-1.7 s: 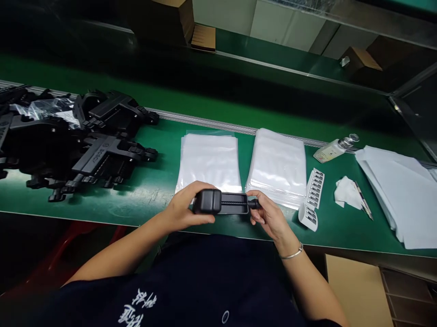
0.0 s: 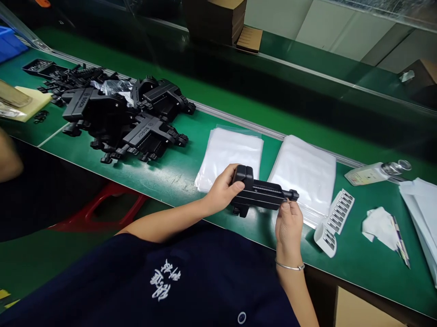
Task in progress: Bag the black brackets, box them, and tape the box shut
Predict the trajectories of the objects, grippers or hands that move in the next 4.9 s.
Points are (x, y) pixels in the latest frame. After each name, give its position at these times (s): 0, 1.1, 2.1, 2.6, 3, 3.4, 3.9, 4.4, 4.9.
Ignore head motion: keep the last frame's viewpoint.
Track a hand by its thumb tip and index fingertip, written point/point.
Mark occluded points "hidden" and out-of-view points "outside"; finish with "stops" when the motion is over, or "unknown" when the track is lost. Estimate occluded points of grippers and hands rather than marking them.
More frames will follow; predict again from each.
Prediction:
black bracket: (258, 193) (245, 183) (237, 170) (268, 208) (266, 210) (271, 206) (253, 194) (231, 196) (230, 182)
left hand: (244, 180)/(246, 169) (225, 163)/(234, 161) (216, 149)/(231, 159) (259, 212)/(271, 172) (270, 196)/(275, 178) (250, 223)/(261, 181) (233, 174)/(247, 188) (238, 172)/(247, 183) (233, 169)/(231, 155)
right hand: (283, 202)/(279, 198) (276, 197)/(266, 191) (240, 217)/(249, 195) unknown

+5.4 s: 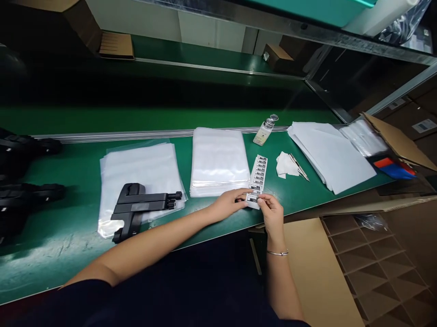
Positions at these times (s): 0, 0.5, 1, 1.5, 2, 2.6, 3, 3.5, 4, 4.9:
black bracket: (140, 204) (140, 204) (141, 204) (152, 210) (150, 211) (145, 211) (150, 210) (157, 212) (155, 211) (180, 203)
small barcode label: hidden (258, 203) (250, 195) (161, 211) (160, 211) (154, 211) (159, 210) (160, 211) (160, 211) hidden
clear plastic bag: (140, 177) (140, 177) (140, 177) (140, 177) (140, 177) (140, 177) (140, 177) (140, 177) (140, 177) (146, 184)
left hand: (247, 204)/(253, 192) (250, 196)/(253, 194) (135, 191)/(146, 182) (144, 207)/(153, 192) (144, 208)/(154, 193) (133, 219)/(147, 214) (143, 224)/(155, 216) (156, 220)/(155, 221) (130, 221)/(142, 203) (146, 222)/(149, 227)
right hand: (258, 199)/(257, 197) (259, 206)/(257, 206) (253, 192)/(253, 195) (158, 203)/(166, 208) (156, 202)/(165, 207) (156, 203)/(166, 208) (161, 198)/(165, 201) (172, 205)/(167, 196) (171, 210)/(160, 194) (196, 198)/(201, 183)

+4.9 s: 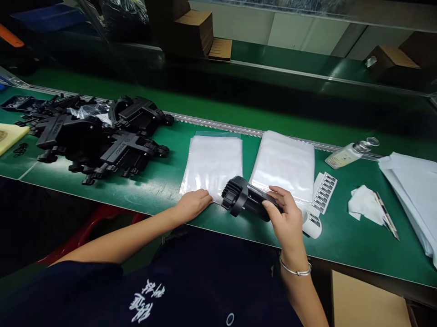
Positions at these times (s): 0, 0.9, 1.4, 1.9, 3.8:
black bracket: (247, 199) (267, 214) (233, 205) (237, 208) (217, 206)
clear plastic bag: (213, 168) (221, 167) (220, 166) (219, 168) (241, 218)
left hand: (209, 200)/(209, 205) (216, 186)/(214, 189) (216, 186)/(217, 191) (222, 189)/(228, 190) (213, 211)/(227, 193)
right hand: (264, 201)/(269, 188) (262, 196)/(254, 185) (245, 209)/(248, 193) (253, 214)/(255, 200) (225, 212)/(209, 208)

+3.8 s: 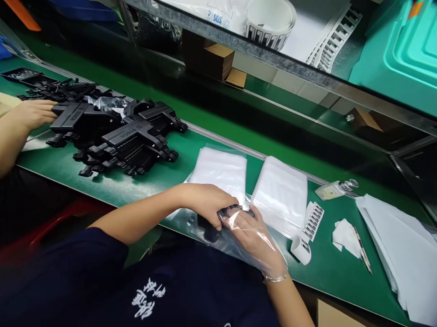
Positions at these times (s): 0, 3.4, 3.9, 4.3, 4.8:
black bracket: (131, 133) (201, 174) (231, 211) (232, 212) (244, 213)
left hand: (222, 226)/(236, 209) (201, 179)/(204, 164) (221, 200)/(227, 193) (224, 217)/(225, 197) (233, 218)/(238, 192)

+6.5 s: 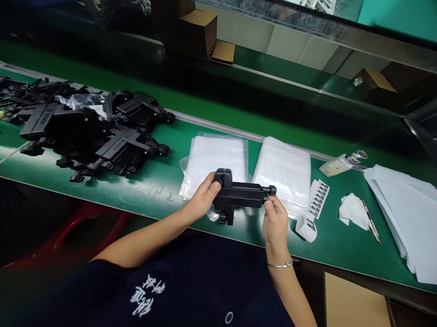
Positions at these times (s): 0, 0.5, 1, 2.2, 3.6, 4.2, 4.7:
black bracket: (239, 194) (236, 191) (231, 189) (251, 196) (243, 200) (219, 202) (216, 188)
left hand: (220, 182)/(225, 177) (215, 184)/(220, 172) (210, 175)/(218, 171) (234, 189)/(240, 174) (219, 190)/(231, 186) (221, 179)/(228, 190) (215, 175)/(212, 165)
right hand: (265, 198)/(260, 198) (264, 192)/(257, 191) (257, 191)/(255, 188) (268, 197)/(263, 189) (265, 204)/(262, 194) (219, 211)/(231, 197) (332, 223)/(327, 222)

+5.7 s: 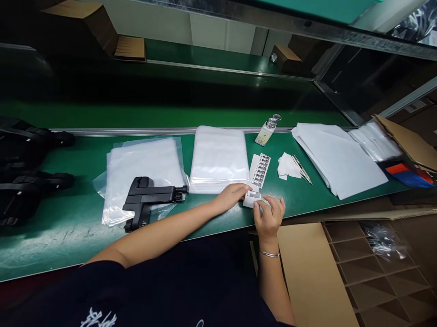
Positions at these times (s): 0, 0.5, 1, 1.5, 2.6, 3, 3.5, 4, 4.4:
black bracket: (150, 196) (150, 196) (153, 196) (156, 199) (156, 198) (160, 201) (158, 199) (174, 177) (191, 176)
small barcode label: (254, 195) (253, 196) (252, 191) (159, 199) (157, 199) (158, 199) (160, 200) (174, 186) (193, 181)
left hand: (251, 189)/(253, 192) (246, 196)/(252, 195) (153, 187)/(167, 175) (145, 199)/(154, 183) (146, 210)/(158, 202) (154, 204)/(161, 203) (138, 214)/(154, 203) (178, 203)/(175, 183) (149, 212)/(160, 207)
right hand: (255, 202)/(255, 203) (258, 199)/(258, 198) (256, 193)/(257, 196) (161, 191)/(167, 198) (160, 193)/(165, 200) (175, 197)/(173, 185) (171, 199)/(167, 182) (190, 194)/(188, 179) (205, 191)/(213, 173)

